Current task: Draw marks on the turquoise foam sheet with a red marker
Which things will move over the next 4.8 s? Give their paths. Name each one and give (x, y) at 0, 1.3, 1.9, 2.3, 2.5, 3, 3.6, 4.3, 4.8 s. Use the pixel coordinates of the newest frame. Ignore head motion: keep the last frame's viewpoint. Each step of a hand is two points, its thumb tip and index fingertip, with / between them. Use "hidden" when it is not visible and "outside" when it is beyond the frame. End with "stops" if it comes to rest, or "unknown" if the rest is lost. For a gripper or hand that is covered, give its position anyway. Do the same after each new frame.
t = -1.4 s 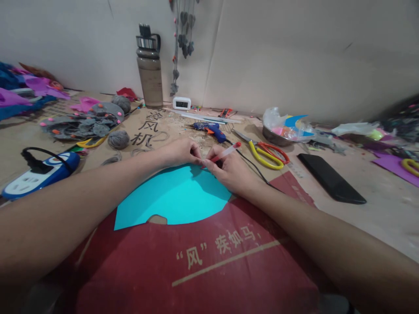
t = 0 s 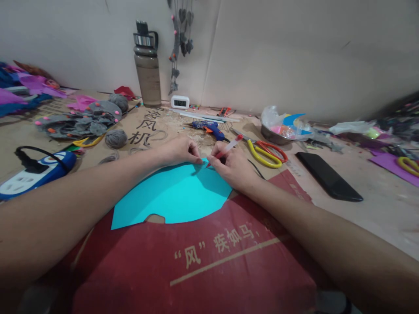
red marker pen: (226, 150) (220, 163) (218, 165) (219, 166) (219, 165) (223, 162) (223, 154) stops
turquoise foam sheet: (172, 195) (172, 193) (169, 181) (169, 181) (167, 180) (168, 181) stops
left hand: (202, 163)/(196, 162) (202, 162)/(197, 161) (222, 197)/(211, 182) (227, 200)/(211, 179) (224, 200)/(211, 180) (221, 198)/(210, 181) (220, 197)/(211, 182) (219, 197)/(212, 178) (220, 198)/(211, 178)
right hand: (209, 158)/(212, 163) (205, 163)/(210, 152) (209, 162)/(210, 152) (206, 162)/(209, 154) (205, 162)/(209, 152) (209, 154)/(209, 148) (204, 152)/(206, 156) (202, 153)/(205, 159) (201, 154)/(204, 159)

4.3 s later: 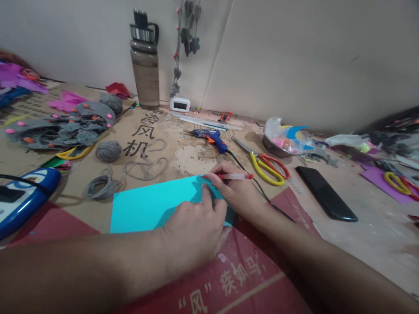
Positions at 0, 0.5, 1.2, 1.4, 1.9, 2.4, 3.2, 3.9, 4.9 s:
red marker pen: (229, 176) (228, 177) (228, 177) (229, 178) (229, 177) (230, 178) (229, 177) (237, 169) (245, 171)
turquoise foam sheet: (168, 205) (168, 205) (168, 206) (168, 206) (167, 206) (167, 206) (168, 206) (171, 205) (190, 219)
left hand: (225, 224)/(217, 198) (227, 225)/(216, 199) (224, 223)/(218, 195) (224, 224)/(218, 197) (225, 224)/(219, 195) (223, 223)/(218, 196) (223, 224)/(219, 197) (229, 222)/(214, 206) (198, 208)/(193, 194)
right hand: (208, 174)/(210, 179) (207, 175)/(209, 179) (206, 176)/(209, 181) (207, 176)/(211, 183) (208, 176)/(211, 183) (209, 176)/(212, 183) (208, 176)/(212, 184) (219, 162)/(222, 171) (226, 164)/(225, 170)

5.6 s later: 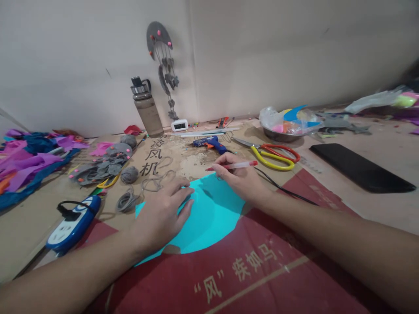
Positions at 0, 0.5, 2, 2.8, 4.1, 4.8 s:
red marker pen: (234, 166) (234, 164) (237, 174) (225, 189) (230, 182) (225, 187)
left hand: (192, 201)/(195, 193) (192, 204)/(196, 193) (194, 203)/(199, 196) (194, 210)/(198, 197) (197, 211)/(201, 198) (198, 213)/(202, 198)
right hand: (214, 165)/(214, 169) (213, 163)/(215, 167) (213, 169)/(208, 167) (202, 189)/(196, 183) (206, 180)/(199, 175) (201, 186)/(197, 182)

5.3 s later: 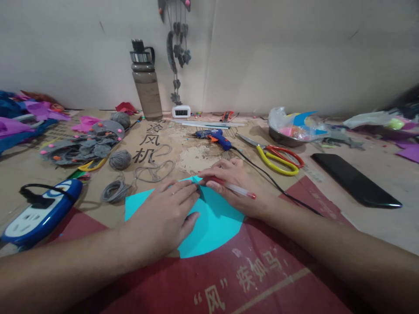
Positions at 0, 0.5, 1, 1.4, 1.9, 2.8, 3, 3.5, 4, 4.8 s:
red marker pen: (232, 187) (246, 175) (225, 161) stops
right hand: (206, 184)/(198, 179) (217, 169)/(207, 169) (204, 163)/(208, 171) (204, 165)/(207, 174) stops

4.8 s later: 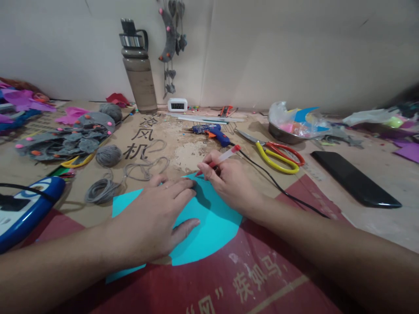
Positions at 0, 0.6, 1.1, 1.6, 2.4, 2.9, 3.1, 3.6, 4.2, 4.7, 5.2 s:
right hand: (200, 164)/(203, 173) (201, 164)/(205, 172) (202, 163)/(206, 172) (198, 165)/(203, 174) (200, 164)/(205, 173) (202, 165)/(207, 173) (202, 165)/(207, 174) (201, 167)/(207, 176) (202, 166)/(209, 176) stops

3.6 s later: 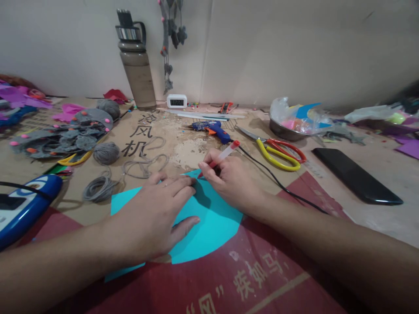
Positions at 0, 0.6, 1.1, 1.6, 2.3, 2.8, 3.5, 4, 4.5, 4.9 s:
red marker pen: (221, 158) (221, 158) (221, 158) (220, 159) (218, 159) (218, 159) (220, 171) (230, 166) (226, 170) (224, 171)
left hand: (196, 218)/(196, 194) (196, 216)/(197, 194) (196, 216)/(196, 196) (196, 218)/(195, 197) (195, 214)/(195, 194) (178, 196)/(190, 190) (185, 206)/(192, 192) (186, 212)/(189, 202) stops
right hand: (200, 164)/(207, 173) (202, 164)/(209, 174) (203, 166)/(208, 175) (202, 166)/(209, 176) (199, 167)/(206, 177) (199, 168)/(204, 177) (202, 172)/(199, 164) (203, 158)/(205, 164) (199, 164)/(206, 176) (199, 166)/(206, 177)

